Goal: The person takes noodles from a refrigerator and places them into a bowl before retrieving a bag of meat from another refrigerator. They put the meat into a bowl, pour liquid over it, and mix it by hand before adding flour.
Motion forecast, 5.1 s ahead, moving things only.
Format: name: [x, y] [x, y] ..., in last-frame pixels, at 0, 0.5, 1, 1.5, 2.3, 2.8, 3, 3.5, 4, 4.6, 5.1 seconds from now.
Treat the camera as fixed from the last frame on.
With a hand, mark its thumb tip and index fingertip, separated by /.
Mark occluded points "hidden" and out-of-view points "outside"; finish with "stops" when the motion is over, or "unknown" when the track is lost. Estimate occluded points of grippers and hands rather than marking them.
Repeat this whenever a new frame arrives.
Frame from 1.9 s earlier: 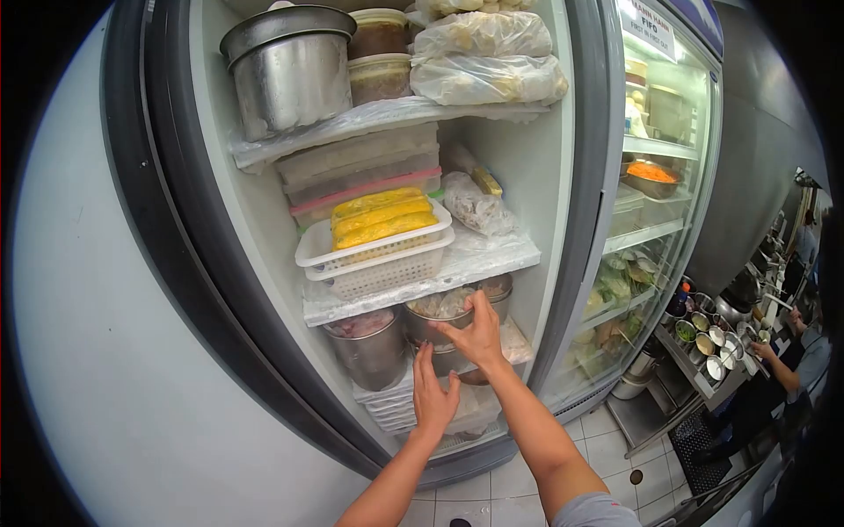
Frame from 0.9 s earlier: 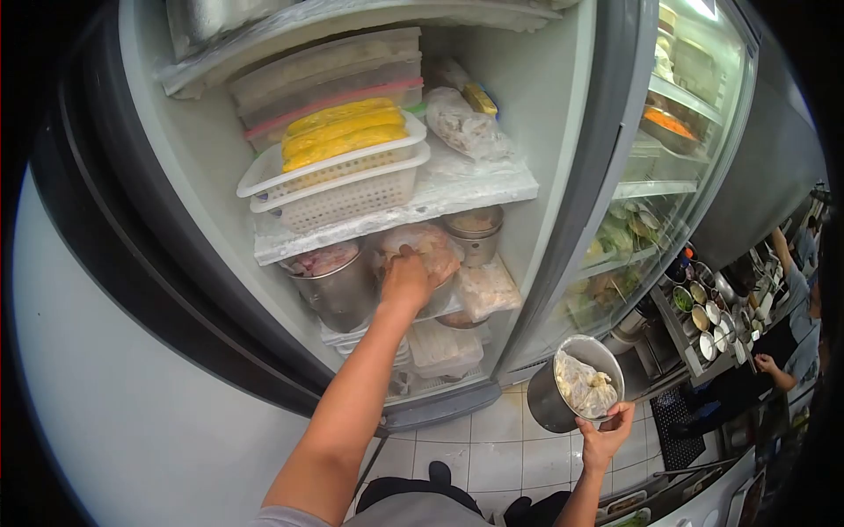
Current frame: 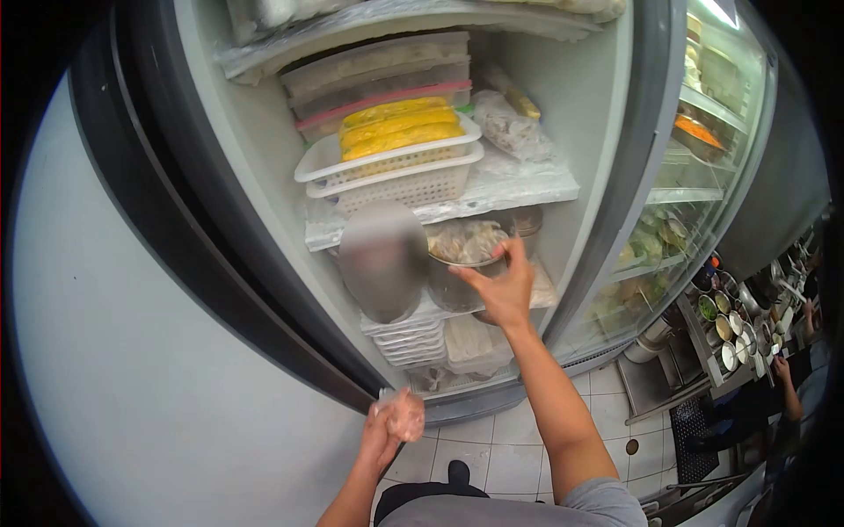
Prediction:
steel canister of bagged food: [464, 257] [461, 245] [480, 246] [472, 232] hidden hidden hidden hidden hidden hidden hidden
small plastic bag of raw meat: [404, 415] [366, 494] hidden hidden outside [473, 498] [494, 462] hidden hidden hidden hidden
refrigerator door: [158, 343] [158, 343] [158, 343] [158, 343] [482, 516] [557, 409] [557, 299] [489, 312] stops
left hand: [395, 409]/[394, 398] [377, 501]/[358, 485] outside/[348, 524] outside outside [478, 510]/[503, 500] [485, 462]/[508, 450] [488, 432]/[501, 414] unknown
right hand: [461, 268]/[502, 255] [452, 272]/[484, 232] [453, 288]/[497, 266] [381, 505]/[393, 495] outside outside outside outside unknown

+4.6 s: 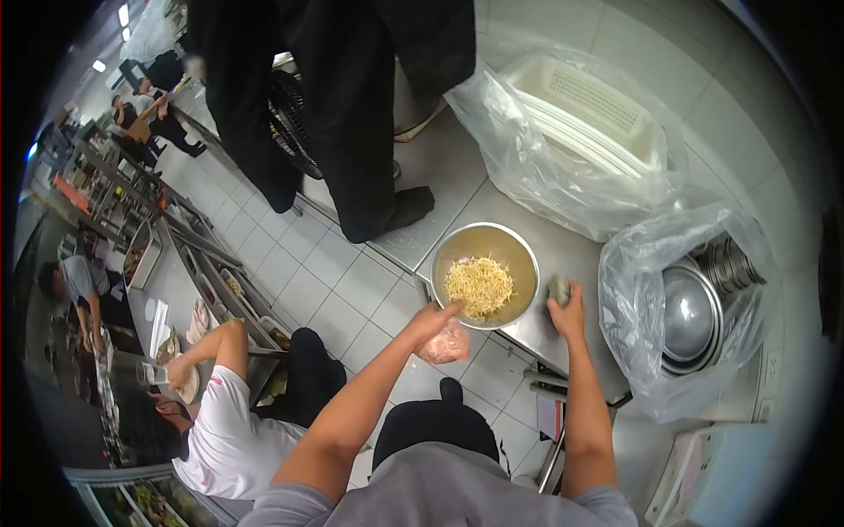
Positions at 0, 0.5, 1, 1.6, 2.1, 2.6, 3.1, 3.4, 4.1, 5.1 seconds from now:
small plastic bag of raw meat: [444, 344] [354, 380] [212, 303] [190, 237] [184, 210] [177, 175] [163, 149] [160, 144] [143, 151] [135, 155]
steel bowl of noodles: [484, 275] [364, 305] [191, 249] [186, 228] [178, 190] [172, 165] [159, 145] [155, 142] [137, 151] [132, 154]
small bag of greenish food: [559, 290] [463, 358] [308, 255] [228, 193] [252, 180] [183, 131] [158, 118] [163, 113] [130, 139] [139, 138]
left hand: [457, 307]/[452, 309] [344, 344]/[356, 347] [196, 293]/[206, 291] [187, 247]/[194, 250] [175, 208]/[181, 211] [170, 175]/[175, 178] [158, 151]/[162, 153] [155, 147]/[158, 148] [138, 153]/[141, 154] [132, 157]/[134, 157]
right hand: [555, 299]/[569, 284] [464, 335]/[458, 332] [259, 252]/[270, 256] [227, 198]/[237, 194] [252, 185]/[264, 182] [188, 130]/[190, 135] [162, 119]/[164, 118] [166, 114]/[168, 112] [131, 140]/[132, 141] [142, 138]/[143, 140]

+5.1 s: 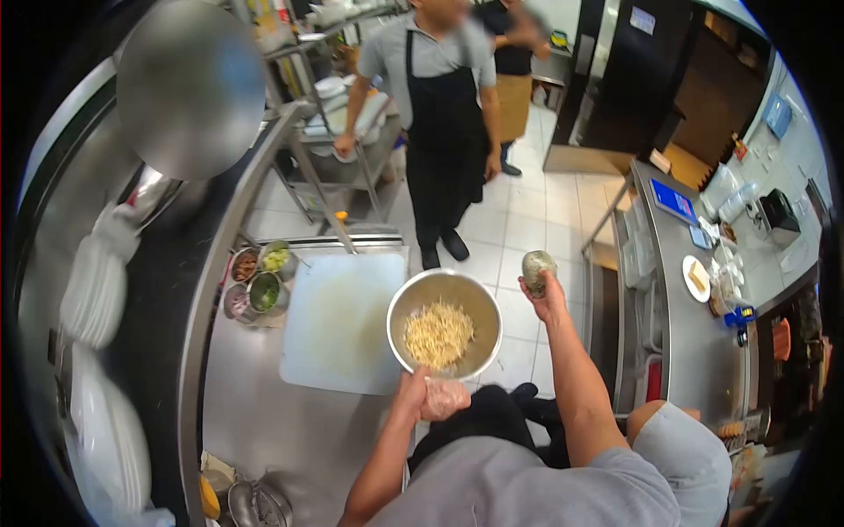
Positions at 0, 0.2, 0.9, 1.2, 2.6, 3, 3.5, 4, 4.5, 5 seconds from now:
small plastic bag of raw meat: [444, 398] [474, 343] [564, 177] [555, 138] [393, 79] [404, 68] [439, 47] [436, 36] [434, 48] [451, 47]
steel bowl of noodles: [444, 324] [480, 275] [559, 152] [539, 116] [372, 78] stops
small bag of greenish food: [537, 271] [573, 285] [619, 217] [612, 228] [410, 65] [384, 73] stops
left hand: [428, 372]/[433, 368] [462, 311]/[466, 310] [555, 160]/[555, 167] [542, 127]/[545, 132] [387, 77]/[391, 79] [393, 67]/[401, 68] [432, 46]/[433, 47] [433, 34]/[433, 35] [436, 46]/[434, 49] [451, 46]/[450, 47]
right hand: [541, 271]/[536, 266] [575, 283]/[573, 283] [618, 220]/[621, 221] [610, 228]/[615, 230] [418, 65]/[419, 67] [390, 70]/[393, 75] [444, 43]/[435, 48] [445, 33]/[443, 35] [405, 4]/[405, 3] outside

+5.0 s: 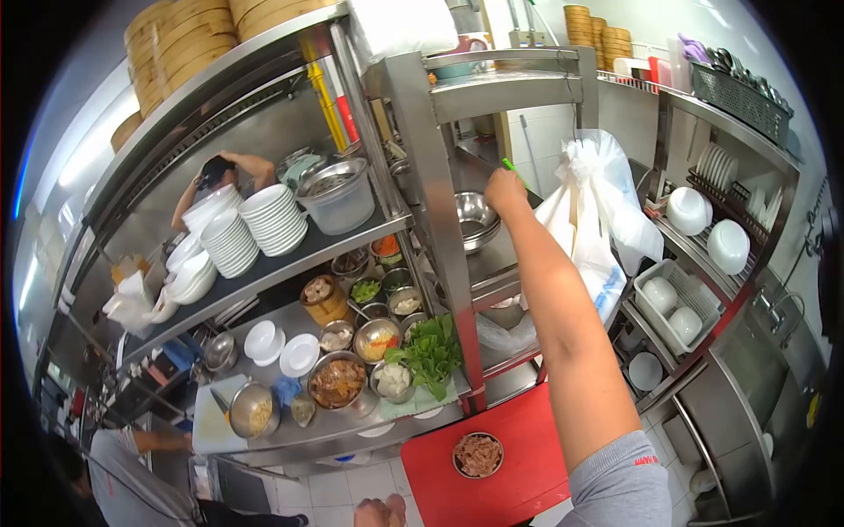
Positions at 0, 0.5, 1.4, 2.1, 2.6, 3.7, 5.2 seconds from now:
small plastic bag of raw meat: [393, 510] [408, 489] [499, 498] [558, 466] [555, 461] [554, 467] [555, 452]
small steel bowl: [472, 215] [471, 195] [545, 475] [543, 454] [543, 454] [543, 454] [544, 461]
left hand: [390, 510]/[383, 509] [391, 493]/[390, 494] [507, 500]/[500, 489] [552, 454]/[548, 461] [551, 449]/[546, 452] [550, 470]/[538, 474] [535, 476]/[528, 475]
right hand: [495, 184]/[497, 183] [477, 169]/[472, 159] [559, 479]/[560, 479] [562, 466]/[556, 465] [554, 464]/[547, 464] [563, 463]/[567, 460] [563, 455]/[566, 455]

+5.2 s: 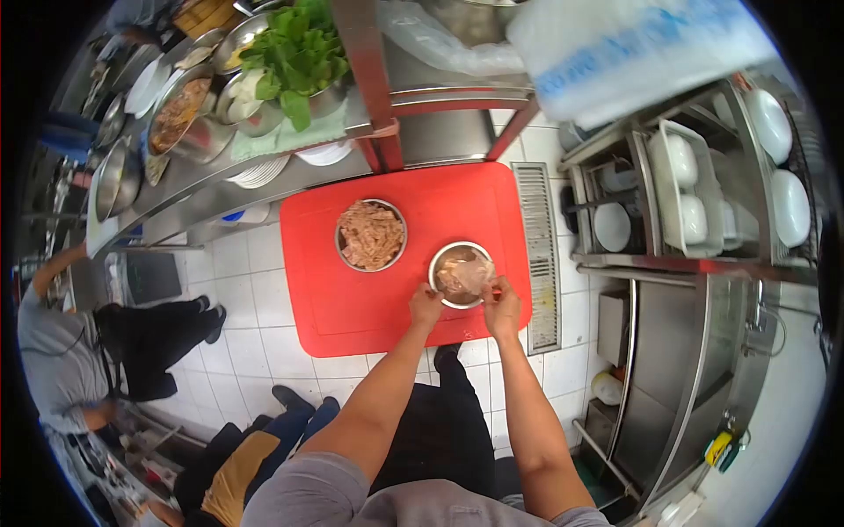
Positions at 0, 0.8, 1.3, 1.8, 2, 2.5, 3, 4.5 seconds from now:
small plastic bag of raw meat: [477, 275] outside outside hidden hidden hidden hidden hidden
small steel bowl: [460, 274] [591, 457] [594, 458] [396, 458] [239, 429] [136, 415] [82, 338] [166, 489]
left hand: [442, 293]/[433, 287] [578, 475]/[583, 468] [582, 486]/[586, 472] [370, 498]/[366, 487] [236, 470]/[230, 457] [144, 446]/[141, 437] [78, 370]/[82, 369] [170, 496]/[172, 495]
right hand: [487, 287]/[491, 288] outside outside [621, 520]/[622, 518] [599, 416]/[603, 408] [175, 313]/[180, 311] [77, 323]/[78, 323] [138, 463]/[141, 461]

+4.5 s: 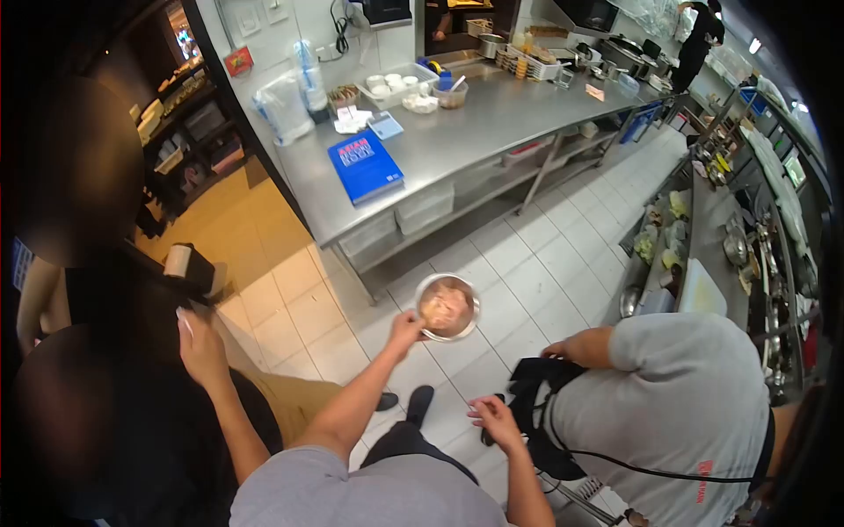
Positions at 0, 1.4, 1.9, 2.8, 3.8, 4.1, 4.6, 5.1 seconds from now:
small steel bowl: [447, 307] [616, 185] [666, 168] [706, 181] [732, 213] [729, 217] [727, 223] [728, 225]
steel pot of yellow liquid: hidden [752, 259] [752, 259] hidden [757, 205] [753, 206] [752, 212] [751, 216]
left hand: [425, 321]/[425, 321] [603, 174]/[602, 173] [657, 158]/[656, 159] [700, 173]/[699, 172] [728, 208]/[729, 209] [725, 211]/[726, 213] [724, 216]/[725, 218] [724, 218]/[725, 220]
right hand: [479, 404]/[475, 403] [637, 223]/[634, 226] [733, 232]/[731, 231] [753, 287]/[751, 288] [749, 219]/[747, 217] [745, 218]/[742, 218] [741, 224]/[738, 224] [741, 228]/[738, 226]

